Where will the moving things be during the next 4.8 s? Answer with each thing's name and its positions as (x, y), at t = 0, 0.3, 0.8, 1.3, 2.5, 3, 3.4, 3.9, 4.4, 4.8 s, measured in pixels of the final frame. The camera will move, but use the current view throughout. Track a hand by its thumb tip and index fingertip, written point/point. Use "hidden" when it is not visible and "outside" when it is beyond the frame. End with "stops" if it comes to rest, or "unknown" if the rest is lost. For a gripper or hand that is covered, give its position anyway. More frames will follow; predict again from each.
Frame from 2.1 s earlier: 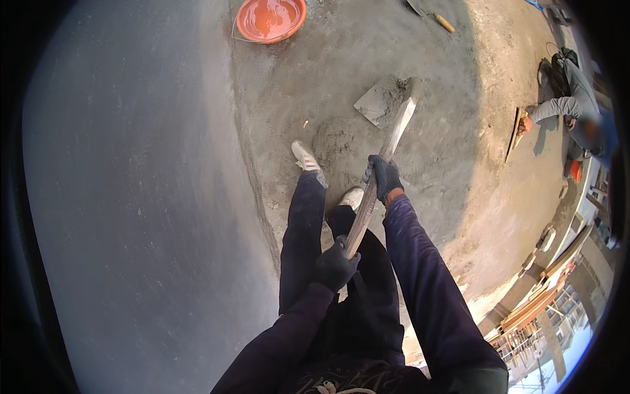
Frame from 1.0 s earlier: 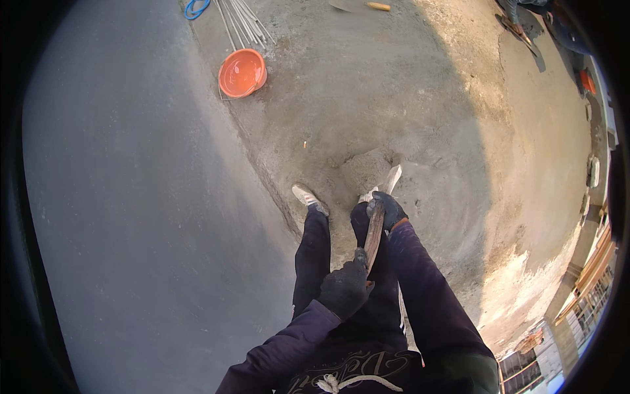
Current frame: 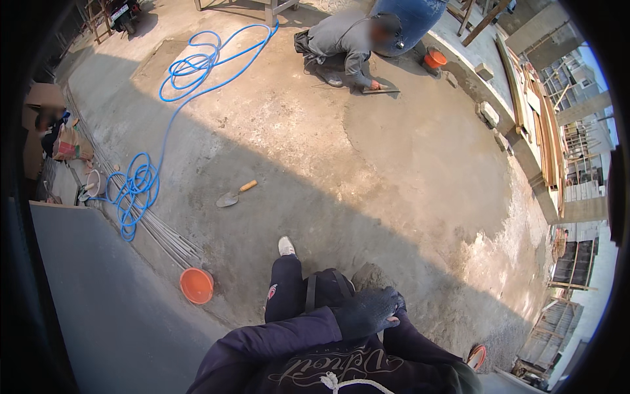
wooden-handled hoe: (374, 281) (383, 238) (393, 160) (360, 106) hidden (378, 166) (347, 258) (296, 326) (294, 327) (317, 308)
left hand: (398, 323)/(397, 305) (406, 262)/(411, 245) (393, 138)/(391, 126) (329, 94)/(328, 89) (372, 127)/(371, 130) (384, 192)/(383, 193) (377, 290)/(370, 292) (349, 320)/(345, 328) (322, 307)/(327, 311) (355, 283)/(357, 287)
right hand: (388, 290)/(388, 293) (390, 261)/(389, 264) (390, 181)/(388, 185) (368, 119)/(365, 122) (394, 151)/(392, 155) (369, 154)/(370, 159) (334, 245)/(338, 246) (301, 318)/(304, 316) (298, 321)/(298, 319) (323, 297)/(322, 295)

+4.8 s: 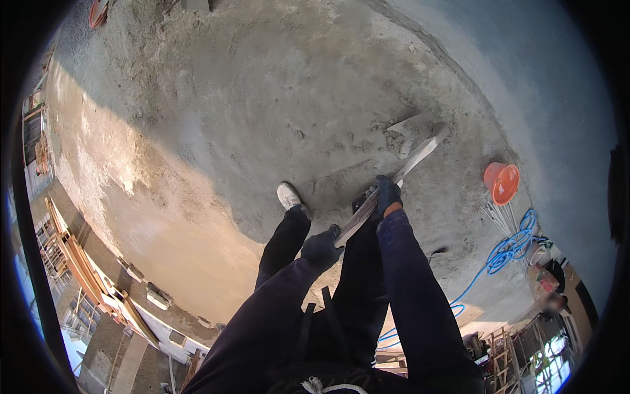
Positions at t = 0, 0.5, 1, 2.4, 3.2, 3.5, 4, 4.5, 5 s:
wooden-handled hoe: (397, 177) (322, 205) (422, 142) (286, 131) (290, 186) (299, 205) (307, 245) (299, 239) (314, 269)
left hand: (345, 247)/(337, 229) (261, 286)/(254, 279) (376, 200)/(372, 185) (310, 219)/(302, 216) (354, 255)/(347, 258) (358, 280)/(353, 280) (363, 292)/(345, 296) (365, 289)/(359, 290) (340, 305)/(335, 307)
right hand: (378, 176)/(378, 180) (290, 223)/(294, 224) (415, 133)/(418, 142) (291, 139)/(295, 143) (305, 203)/(310, 199) (325, 224)/(329, 220) (323, 236)/(326, 237) (322, 240)/(325, 239) (318, 243)/(323, 242)

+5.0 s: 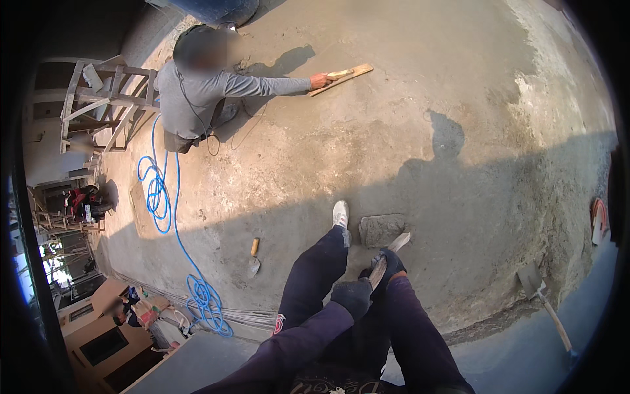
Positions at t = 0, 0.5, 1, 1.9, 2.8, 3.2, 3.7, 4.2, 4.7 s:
wooden-handled hoe: (384, 256) (364, 191) (299, 125) (257, 119) (332, 293) (364, 289) (432, 286) (537, 295) (587, 236)
left hand: (370, 300)/(366, 288) (311, 215)/(307, 207) (240, 145)/(238, 136) (204, 155)/(207, 154) (282, 226)/(284, 220) (412, 240)/(416, 233) (511, 264)/(509, 265) (573, 286)/(575, 278) (590, 221)/(590, 213)
right hand: (384, 249)/(381, 252) (389, 190)/(388, 195) (329, 127)/(330, 131) (282, 115)/(282, 118) (358, 285)/(350, 284) (360, 295)/(359, 289) (408, 290)/(411, 276) (520, 284)/(518, 279) (545, 325)/(538, 322)

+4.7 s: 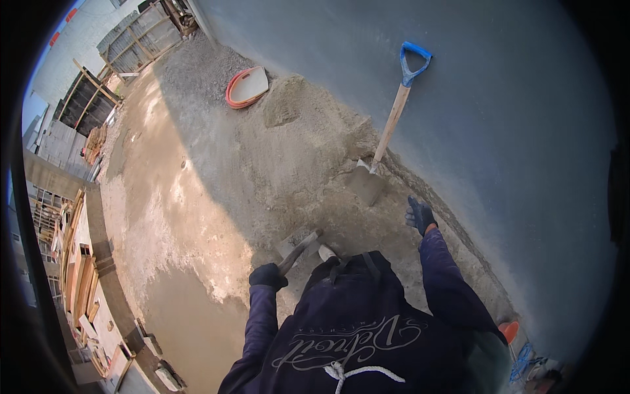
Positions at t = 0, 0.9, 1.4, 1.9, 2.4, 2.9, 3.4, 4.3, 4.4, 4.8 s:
wooden-handled hoe: (296, 254) (247, 288) (227, 250) (188, 200) (185, 151) (200, 127) (192, 135) (182, 139) stops
shovel with blue grip: (393, 120) (363, 106) (270, 51) (241, 61) (234, 85) (208, 123) (218, 148) (217, 143) (214, 142) (209, 146)
left hand: (285, 283)/(276, 276) (218, 282)/(213, 291) (197, 238)/(194, 244) (161, 178)/(158, 183) (165, 130)/(162, 132) (177, 110)/(176, 111) (170, 113)/(168, 114) (238, 87)/(241, 86) (239, 88)/(239, 86) (232, 86)/(230, 85)
right hand: (410, 196)/(410, 203) (354, 71)/(360, 73) (263, 10)/(268, 11) (238, 34)/(240, 33) (231, 55)/(233, 56) (203, 98)/(202, 100) (208, 124)/(211, 134) (197, 103)/(200, 110) (193, 105)/(195, 112) (186, 120)/(189, 123)

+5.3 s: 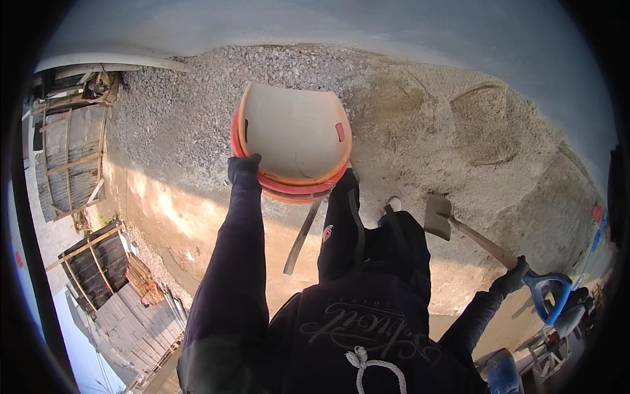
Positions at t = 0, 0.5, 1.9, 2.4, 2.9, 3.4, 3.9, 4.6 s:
shovel with blue grip: (487, 246) (499, 264) (493, 353) (546, 331) (584, 300) hidden hidden hidden
stack of orange and red plastic scoops: (292, 140) (294, 245) (495, 265) (549, 225) (575, 205) (602, 205) (605, 211) hidden
left hand: (258, 157)/(244, 161) (250, 261)/(244, 256) (470, 247)/(473, 225) (535, 208)/(537, 184) (567, 184)/(572, 163) (597, 190)/(600, 173) (600, 206)/(601, 193) unknown
right hand: (524, 257)/(521, 257) (520, 266)/(522, 266) (497, 355)/(494, 358) (549, 334)/(546, 339) (585, 309)/(582, 311) unknown

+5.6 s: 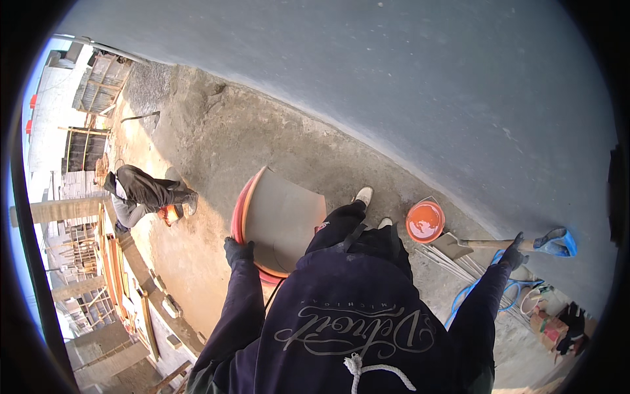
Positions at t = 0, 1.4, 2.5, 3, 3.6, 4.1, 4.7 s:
stack of orange and red plastic scoops: (278, 223) (186, 169) (163, 95) (148, 101) (132, 102) (121, 106) (112, 124)
left hand: (253, 243)/(232, 240) (192, 178)/(186, 179) (110, 111)/(108, 107) (93, 127)/(92, 127) (84, 138)/(81, 138) (80, 150)/(76, 151) (122, 165)/(124, 170)
right hand: (515, 234)/(520, 257) (184, 150)/(173, 142) (160, 86)/(160, 80) (148, 89)/(147, 83) (130, 91)/(128, 88) (117, 97)/(115, 95) (109, 116)/(108, 113)

